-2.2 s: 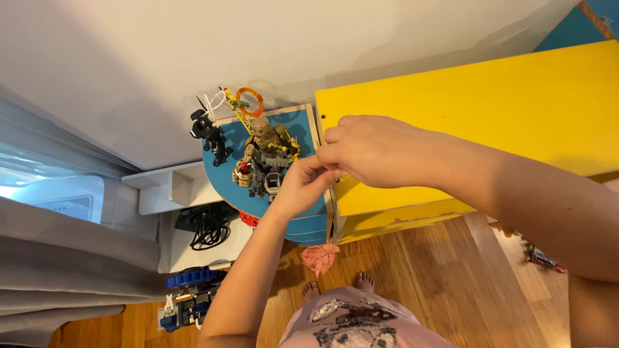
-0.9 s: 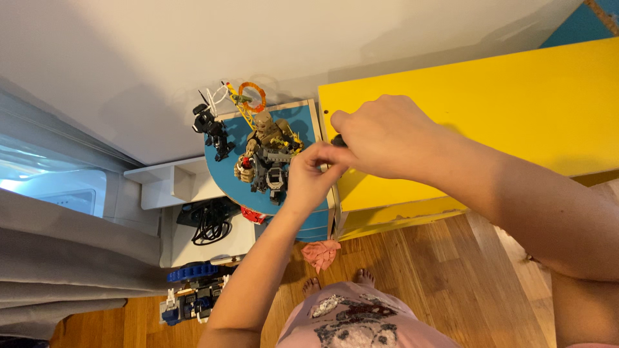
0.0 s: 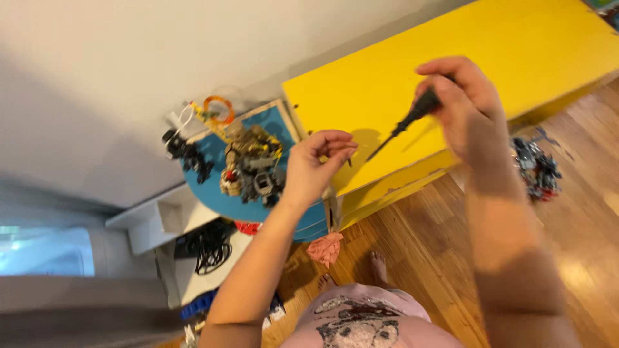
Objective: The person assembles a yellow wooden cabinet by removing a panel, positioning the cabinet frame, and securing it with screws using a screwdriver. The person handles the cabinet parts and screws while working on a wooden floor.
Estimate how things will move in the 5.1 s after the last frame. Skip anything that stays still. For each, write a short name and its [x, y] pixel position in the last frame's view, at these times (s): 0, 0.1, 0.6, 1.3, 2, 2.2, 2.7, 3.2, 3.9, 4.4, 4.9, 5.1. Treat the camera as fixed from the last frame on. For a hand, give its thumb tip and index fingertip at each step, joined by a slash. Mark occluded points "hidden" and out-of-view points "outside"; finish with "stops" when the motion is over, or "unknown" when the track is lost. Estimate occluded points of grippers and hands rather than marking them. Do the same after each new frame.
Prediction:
black screwdriver: [410, 117] [436, 137] [559, 239] hidden hidden hidden [506, 122] [521, 119] outside outside outside [608, 315]
small metal screw: [349, 160] [367, 166] [533, 189] outside [575, 8] outside stops
flat yellow wooden panel: [445, 85] [445, 85] [445, 85] [445, 85] [445, 85] [445, 85] [431, 81] [424, 82] [552, 117] outside outside outside
left hand: [346, 152]/[346, 139] [367, 152]/[371, 139] [558, 174]/[571, 169] outside outside outside [386, 139]/[390, 127] [384, 145]/[382, 140] [504, 183]/[498, 170] outside outside [594, 256]/[594, 254]
right hand: [436, 76]/[422, 70] [466, 111]/[459, 104] [556, 198]/[544, 200] outside [614, 11]/[618, 4] outside [511, 76]/[495, 82] [530, 77]/[525, 77] outside outside outside outside

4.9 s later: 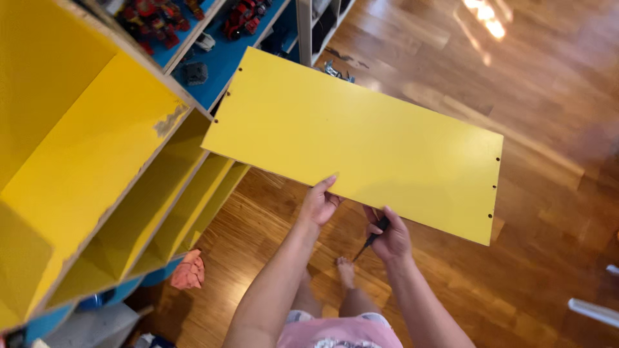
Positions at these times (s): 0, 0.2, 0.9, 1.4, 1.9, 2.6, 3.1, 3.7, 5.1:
black screwdriver: [373, 236] [346, 232] [322, 227] [307, 221] [303, 221] [244, 214] [151, 167] [168, 143] hidden
flat yellow wooden panel: [358, 145] [340, 159] [325, 194] [311, 186] [304, 186] [290, 196] stops
yellow cabinet frame: [63, 135] [63, 135] [63, 135] [63, 135] [63, 135] [63, 135] [63, 135] outside outside
left hand: [332, 177]/[337, 170] [320, 184]/[326, 178] [305, 202]/[300, 205] [295, 194]/[292, 193] [290, 198]/[291, 199] [255, 227]/[254, 219] [150, 243]/[153, 236] [89, 276]/[92, 272] [97, 243]/[108, 242]
right hand: [387, 210]/[384, 206] [358, 209]/[357, 208] [327, 211]/[326, 212] [311, 206]/[308, 205] [301, 204]/[299, 207] [234, 206]/[233, 205] [130, 169]/[139, 143] [151, 140]/[153, 133] [115, 119]/[128, 104]

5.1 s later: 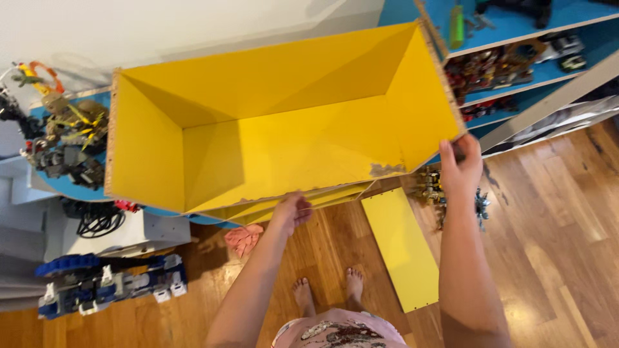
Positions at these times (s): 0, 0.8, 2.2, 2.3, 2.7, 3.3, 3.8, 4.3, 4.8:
yellow cabinet frame: [285, 116] [288, 121] [305, 152] [302, 155] [294, 153] [288, 131] [282, 119] [275, 113] [274, 112]
left hand: [299, 192]/[303, 196] [290, 198]/[297, 200] [223, 236]/[215, 227] [220, 237]/[212, 229] [202, 230]/[189, 223] [188, 185]/[168, 188] [175, 164]/[149, 166] [161, 134]/[131, 160] [159, 113]/[131, 152]
right hand: [444, 144]/[456, 138] [455, 145]/[461, 130] [444, 194]/[448, 191] [444, 193]/[447, 190] [444, 172]/[443, 168] [447, 129]/[444, 129] [359, 142]/[371, 113] [303, 126]/[318, 112] [301, 111]/[317, 93]

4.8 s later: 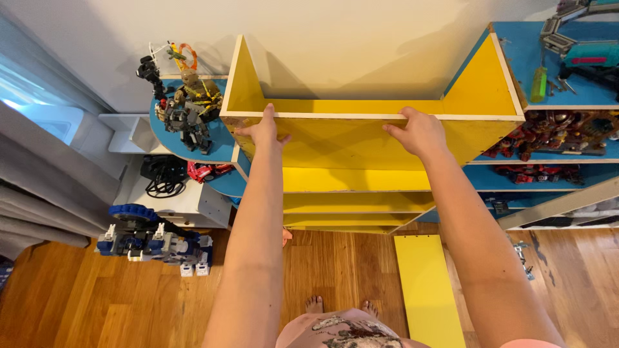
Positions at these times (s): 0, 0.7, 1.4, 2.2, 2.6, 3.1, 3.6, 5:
black screwdriver: hidden hidden [498, 189] [503, 179] [502, 176] [501, 164] [501, 164] [494, 158]
left hand: [271, 106]/[236, 132] [392, 191]/[404, 207] [495, 175]/[500, 175] [502, 164]/[502, 162] [500, 161]/[500, 158] [496, 149]/[496, 147] [498, 147]/[501, 146] [495, 144]/[499, 148]
right hand: [385, 127]/[400, 117] [427, 167]/[421, 182] [514, 197]/[499, 201] [518, 184]/[502, 185] [516, 180]/[499, 180] [516, 167]/[497, 167] [516, 159]/[502, 164] [491, 160]/[494, 164]

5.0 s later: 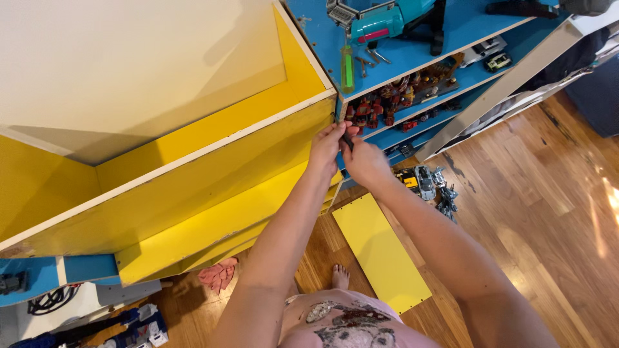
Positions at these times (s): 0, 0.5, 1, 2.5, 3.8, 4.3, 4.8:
right hand: [340, 144]/[347, 145] [348, 134]/[338, 144] [356, 136]/[345, 146] [341, 151]/[350, 151] [353, 148]/[345, 158] [356, 146]/[344, 157] [357, 145]/[348, 156]

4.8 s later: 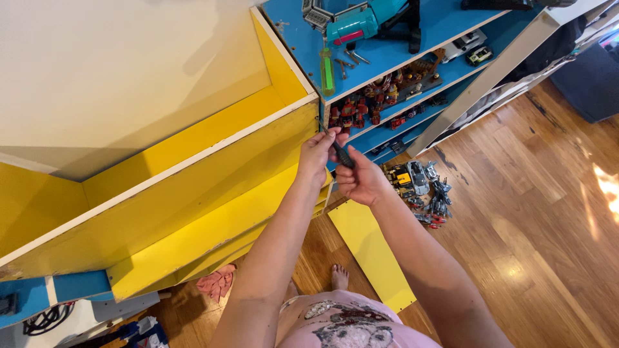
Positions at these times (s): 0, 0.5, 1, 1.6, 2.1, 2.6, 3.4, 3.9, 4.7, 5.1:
right hand: [349, 149]/[340, 160] [340, 155]/[345, 154] [342, 149]/[341, 159] [345, 151]/[347, 158] [345, 153]/[341, 161] [346, 155]/[342, 163] [340, 158]/[348, 155] [344, 156]/[347, 153] [345, 164]/[351, 152] [345, 163]/[346, 160]

